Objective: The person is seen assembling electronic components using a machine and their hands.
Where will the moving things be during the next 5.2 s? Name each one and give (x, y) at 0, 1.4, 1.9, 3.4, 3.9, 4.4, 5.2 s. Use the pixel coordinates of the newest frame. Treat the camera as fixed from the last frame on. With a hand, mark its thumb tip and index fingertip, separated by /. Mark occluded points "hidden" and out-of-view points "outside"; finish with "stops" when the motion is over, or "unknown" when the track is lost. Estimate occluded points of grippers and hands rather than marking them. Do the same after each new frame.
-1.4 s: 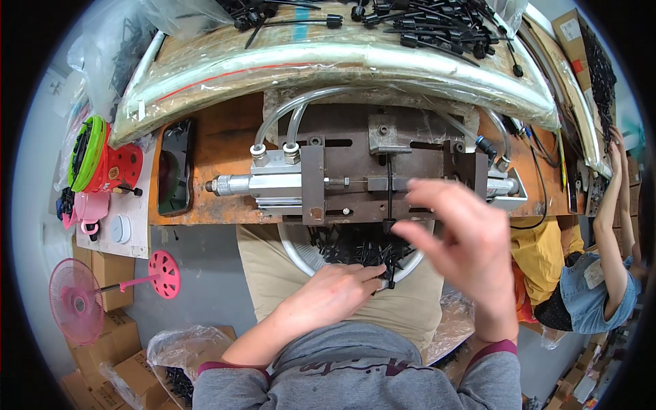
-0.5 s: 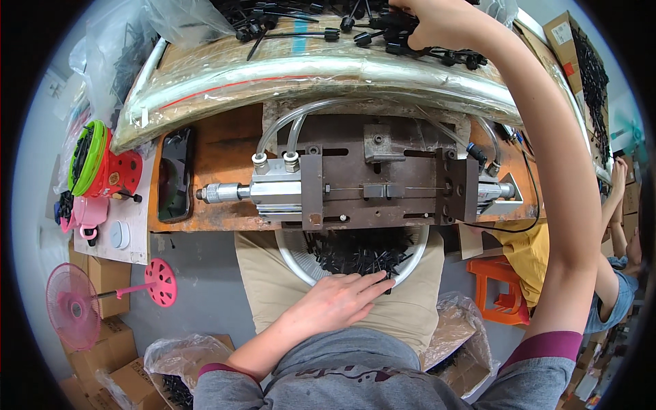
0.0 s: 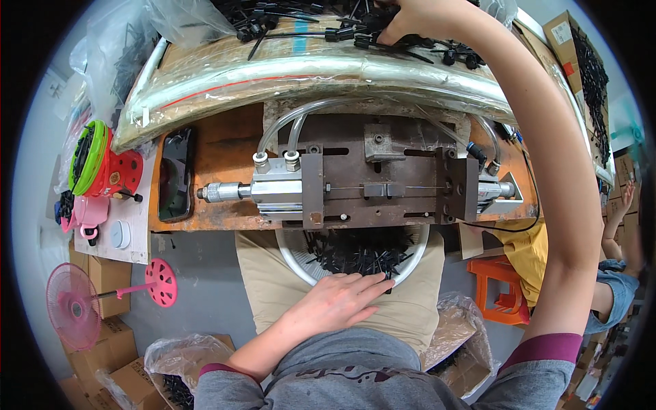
bunch of black plastic rods: (387, 23) hidden hidden (520, 203) (484, 231) (472, 245) (446, 246)
black plastic rod with cap: hidden hidden hidden (389, 259) (385, 206) (385, 190) hidden
left hand: (375, 309)/(393, 281) (386, 317)/(402, 278) (386, 314)/(400, 282) (388, 326)/(382, 285) (381, 250)/(385, 231) (382, 245)/(384, 225) (409, 294)/(426, 270)
right hand: (388, 43)/(389, 8) outside outside (501, 206)/(518, 195) (492, 232)/(494, 220) (467, 249)/(475, 235) (437, 252)/(439, 243)

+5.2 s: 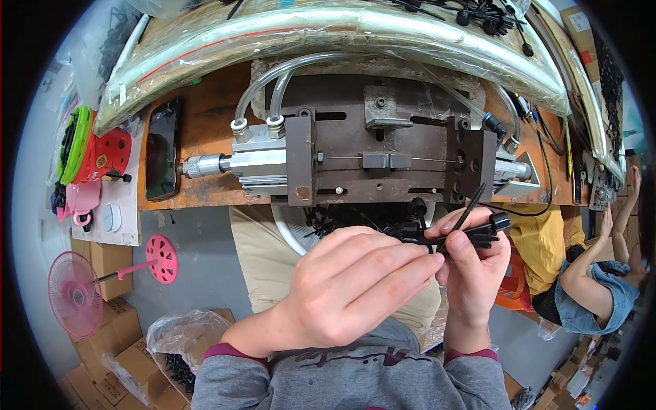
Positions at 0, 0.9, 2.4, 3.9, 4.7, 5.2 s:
bunch of black plastic rods: (456, 231) (470, 249) (465, 248) (509, 210) (519, 231) (464, 218)
black plastic rod with cap: hidden (416, 286) (387, 176) hidden hidden hidden
black plastic rod with cap: hidden hidden hidden (389, 185) (390, 159) hidden
left hand: (411, 283)/(433, 260) (396, 314)/(408, 273) (417, 276)/(436, 238) (386, 243)/(393, 216) (389, 224)/(391, 199) (408, 284)/(417, 251)
right hand: (447, 237)/(449, 227) (473, 246)/(470, 236) (467, 240)/(458, 235) (533, 218)/(524, 198) (501, 224)/(513, 214) (443, 227)/(453, 211)

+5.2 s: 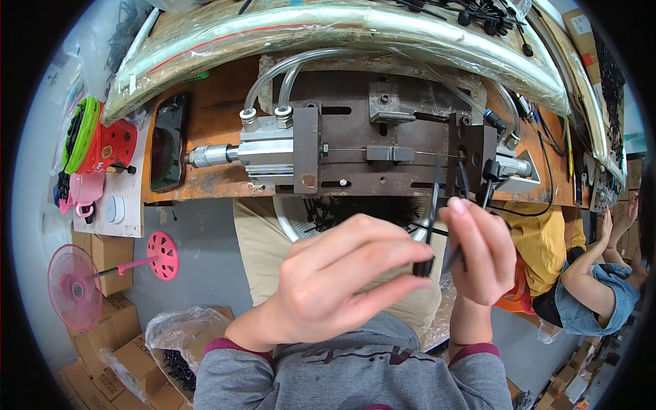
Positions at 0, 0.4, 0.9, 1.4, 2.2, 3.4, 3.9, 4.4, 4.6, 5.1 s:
bunch of black plastic rods: (466, 210) (495, 215) (480, 223) (472, 230) (447, 235) (474, 234) (486, 240) (501, 209) (479, 199) hidden
black plastic rod with cap: (430, 220) (398, 168) (392, 154) (393, 154) hidden hidden hidden hidden hidden hidden
black plastic rod with cap: hidden hidden hidden hidden (410, 256) (391, 158) hidden hidden hidden hidden
left hand: (411, 275)/(421, 239) (391, 222)/(398, 200) (385, 218)/(390, 194) (396, 229)/(401, 197) (412, 282)/(425, 239) (406, 230)/(405, 195) (395, 241)/(399, 208) (389, 215)/(393, 192) (414, 236)/(420, 205) (407, 244)/(421, 224)
right hand: (446, 220)/(456, 201) (509, 214)/(504, 196) (502, 208)/(490, 194) (499, 201)/(484, 191) (460, 202)/(432, 192) (500, 198)/(479, 199) (520, 212)/(480, 205) (528, 210)/(493, 167) (495, 210)/(481, 163) (444, 223)/(463, 166)

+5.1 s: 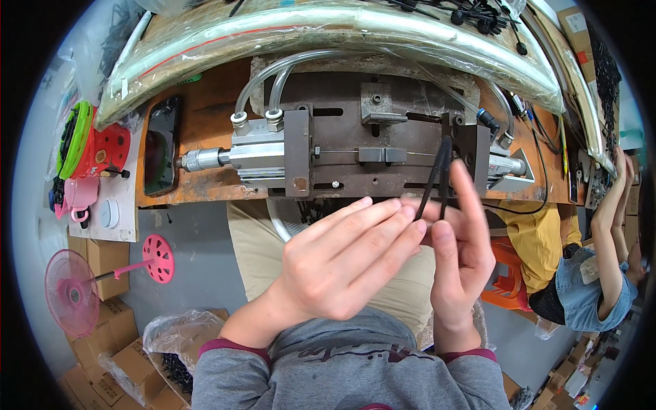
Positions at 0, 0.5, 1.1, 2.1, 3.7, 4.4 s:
black plastic rod with cap: (428, 190) (391, 179) (385, 156) hidden hidden hidden
black plastic rod with cap: (444, 190) (436, 175) (484, 192) (383, 157) hidden hidden
black plastic rod with cap: hidden hidden hidden outside (384, 155) (389, 179)
left hand: (400, 245)/(412, 226) (382, 235)/(391, 205) (380, 217)/(385, 195) outside (386, 214)/(386, 196) (393, 241)/(395, 213)
right hand: (437, 223)/(455, 166) (426, 221)/(427, 197) (440, 242)/(468, 210) (393, 217)/(388, 202) outside outside

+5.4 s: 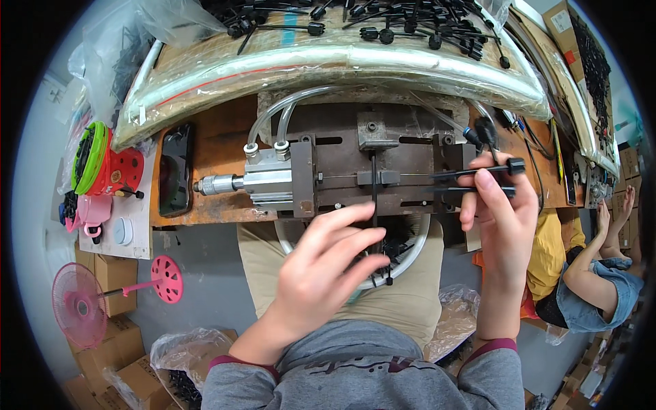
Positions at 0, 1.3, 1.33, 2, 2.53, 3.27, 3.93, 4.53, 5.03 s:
bunch of black plastic rods: (484, 169) (465, 202) (467, 203) (430, 240) (474, 202) hidden hidden hidden hidden
black plastic rod with cap: hidden hidden hidden hidden hidden (440, 207) (380, 183) hidden hidden
black plastic rod with cap: hidden hidden hidden hidden hidden hidden hidden (384, 88) (375, 188)
left hand: (378, 262)/(379, 238) (378, 246)/(382, 226) (378, 243)/(380, 225) (393, 257)/(401, 217) (375, 241)/(376, 219) (389, 181)/(386, 153) (395, 34)/(382, 29) (359, 148)/(385, 96) (369, 247)/(377, 224)
right hand: (481, 173)/(473, 160) (456, 206)/(461, 186) (457, 206)/(463, 185) (429, 244)/(420, 226) (476, 204)/(485, 171) (423, 253)/(439, 223) (386, 235)/(385, 220) (391, 231)/(388, 212) (493, 40)/(466, 14)

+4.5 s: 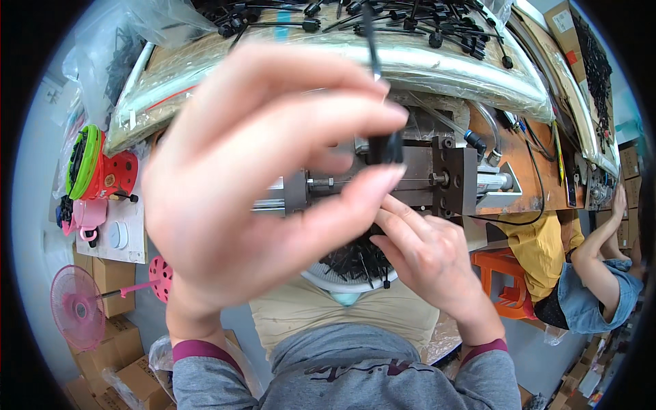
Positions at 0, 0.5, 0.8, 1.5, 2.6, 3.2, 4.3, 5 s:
black plastic rod with cap: (379, 92) (372, 193) (379, 184) (375, 180) hidden hidden hidden hidden
bunch of black plastic rods: hidden (464, 34) (451, 31) (442, 28) outside (460, 143) (467, 230) (437, 259)
left hand: (353, 157)/(381, 101) (366, 253)/(374, 231) (375, 246)/(379, 226) (374, 239)/(375, 222) (368, 306)/(373, 292) (385, 248)/(377, 191) (376, 237)/(377, 219) (409, 325)/(405, 259)
right hand: (389, 236)/(385, 218) (494, 40)/(467, 13) (462, 35)/(452, 15) (465, 53)/(452, 32) outside (447, 127)/(439, 129) (462, 223)/(450, 223) (419, 250)/(421, 225)

